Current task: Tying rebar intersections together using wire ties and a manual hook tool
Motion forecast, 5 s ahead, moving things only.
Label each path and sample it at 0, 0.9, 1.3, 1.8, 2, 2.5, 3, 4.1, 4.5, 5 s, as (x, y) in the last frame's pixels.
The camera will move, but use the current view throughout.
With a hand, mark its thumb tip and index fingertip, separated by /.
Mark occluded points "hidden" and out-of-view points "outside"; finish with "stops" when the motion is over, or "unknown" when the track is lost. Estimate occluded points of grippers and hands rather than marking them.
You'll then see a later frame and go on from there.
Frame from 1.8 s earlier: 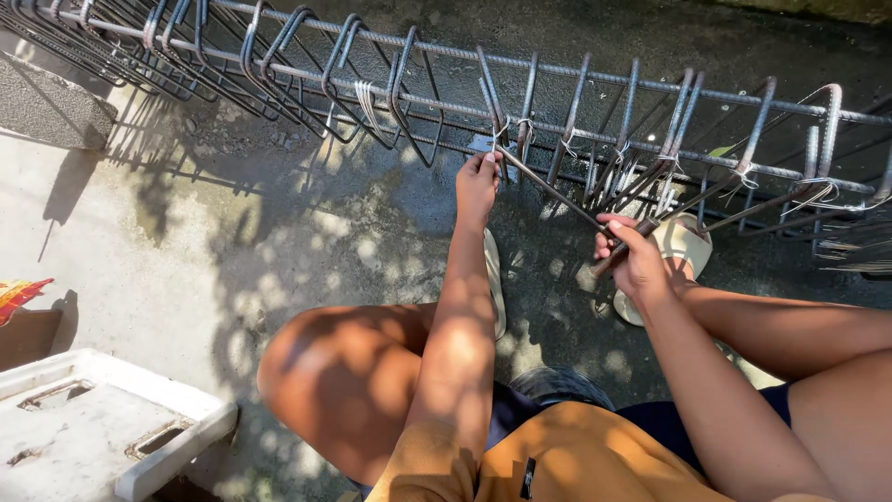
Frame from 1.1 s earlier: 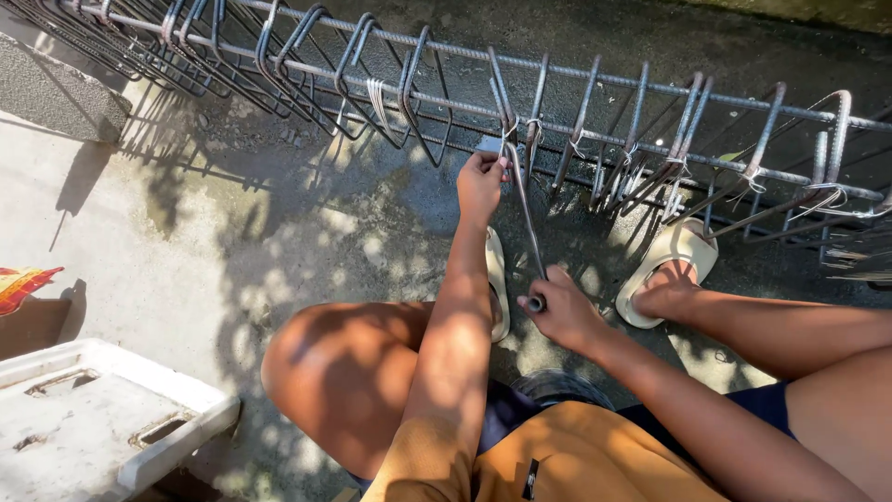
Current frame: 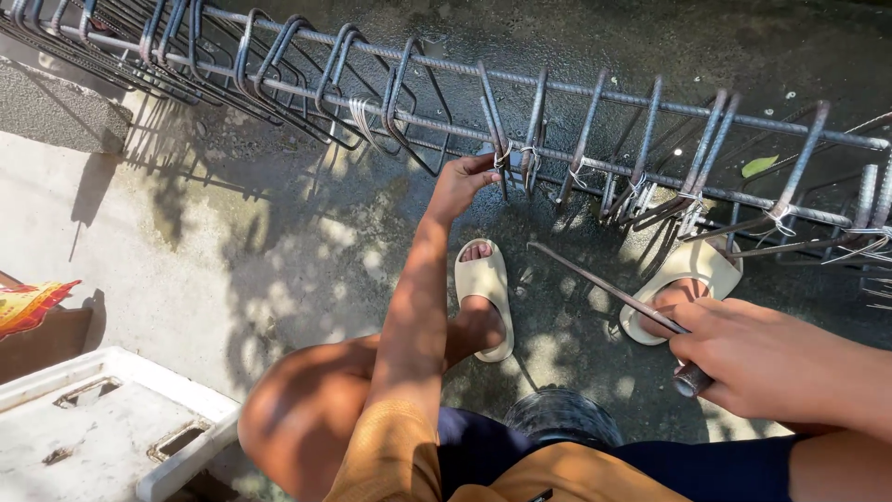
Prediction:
T-handled metal hook tool: (634, 304) (646, 291) (652, 284) (671, 282) (669, 281) (676, 277) (677, 273) (684, 273) (686, 270) (680, 273)
rectangular steel stirrup: (495, 120) (482, 131) (497, 131) (500, 137) (497, 138) (493, 129) (493, 129) (501, 133) (501, 129) (501, 125)
thin silver tie wire: (500, 158) (483, 154) stops
left hand: (497, 179)/(499, 156) (494, 114)/(467, 131) (492, 116)/(480, 111) (492, 121)/(488, 119) (490, 118)/(484, 117) (525, 113)/(509, 118) (534, 129)/(525, 136) (499, 112)/(489, 105) (500, 108)/(489, 104) (405, 83)/(381, 75)
right hand: (706, 391)/(703, 372) (699, 322)/(690, 315) (707, 316)/(693, 314) (727, 316)/(727, 323) (729, 316)/(730, 318) (721, 318)/(725, 317) (728, 316)/(729, 310) (734, 311)/(742, 308) (738, 306)/(745, 307) (737, 306)/(734, 303)

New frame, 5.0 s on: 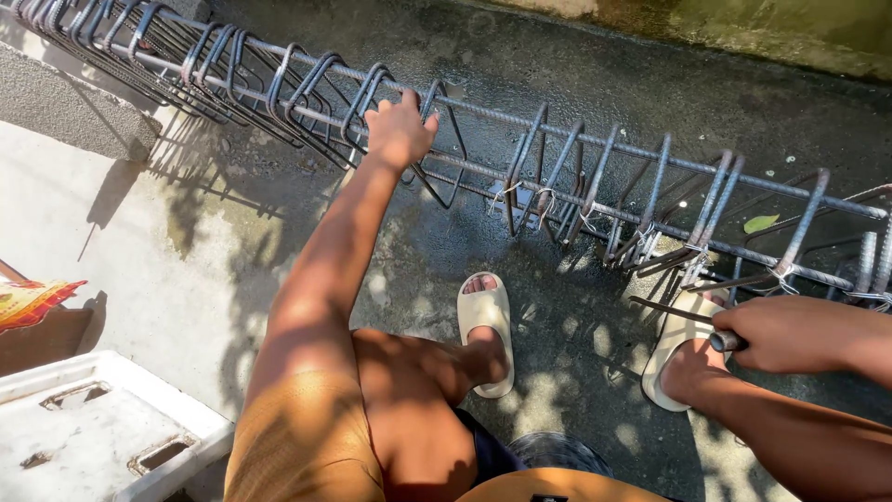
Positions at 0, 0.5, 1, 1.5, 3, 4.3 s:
T-handled metal hook tool: (691, 317) (685, 308) (688, 309) (693, 310) (681, 292) (577, 233)
rectangular steel stirrup: (433, 144) (469, 147) (485, 157) stops
thin silver tie wire: hidden hidden hidden hidden (401, 143) (542, 219)
left hand: (432, 114)/(409, 104) (474, 118)/(467, 107) (487, 129)/(478, 119) (448, 102)/(442, 116) (391, 136)/(385, 135) (572, 173)/(577, 207)
right hand: (748, 355)/(745, 351) (738, 352)/(738, 343) (740, 350)/(739, 340) (748, 351)/(748, 346) (737, 336)/(738, 329) (579, 228)/(591, 229)

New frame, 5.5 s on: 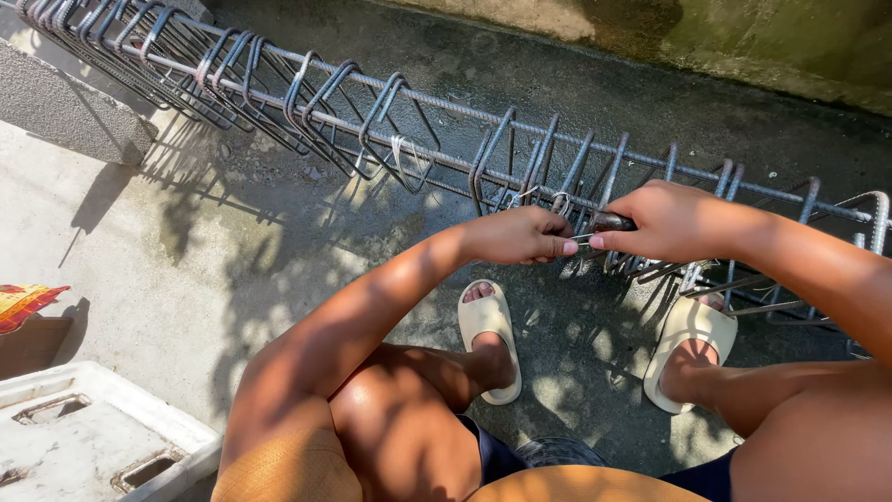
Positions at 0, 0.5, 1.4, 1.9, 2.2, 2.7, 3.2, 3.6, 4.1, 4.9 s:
T-handled metal hook tool: (608, 226) (616, 207) (601, 225) (579, 255) (590, 253) (613, 265) (623, 276) (621, 275) (607, 244) (591, 179)
thin silver tie wire: (581, 240) (581, 203) (564, 206) (565, 201) (492, 194) (457, 201) (464, 179) (461, 190) (471, 187) (477, 181)
left hand: (574, 245)/(565, 256) (559, 207)/(564, 215) (558, 191)/(577, 202) (546, 205)/(555, 221) (475, 198)/(489, 210) (452, 182)/(460, 191) (467, 167)/(467, 173) (465, 178)/(464, 180) (475, 182)/(474, 190) (470, 178)/(471, 190)
right hand: (603, 240)/(633, 249) (600, 207)/(628, 228) (584, 220)/(598, 256) (576, 228)/(579, 248) (584, 243)/(587, 261) (607, 249)/(611, 270) (617, 258)/(620, 279) (617, 257)/(618, 276) (615, 233)/(626, 251) (605, 179)/(623, 207)

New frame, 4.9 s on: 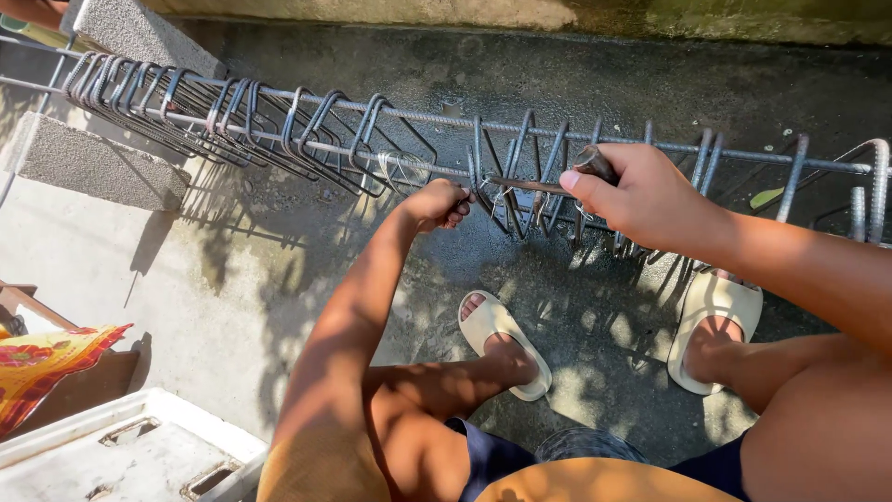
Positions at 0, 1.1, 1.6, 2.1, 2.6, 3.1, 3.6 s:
T-handled metal hook tool: (555, 187) (462, 291) (546, 213) (549, 222) (526, 239) (516, 231) (540, 159)
left hand: (466, 187)/(468, 199) (479, 171)/(461, 203) (474, 187)/(454, 210) (463, 184)/(457, 201) (465, 186)/(456, 204) (457, 192)/(446, 209) (462, 190)/(444, 211)
right hand: (569, 185)/(590, 212) (435, 353)/(458, 333) (552, 233)/(568, 260) (558, 241)/(567, 268) (534, 275)/(553, 292) (536, 274)/(548, 273) (572, 94)/(560, 114)

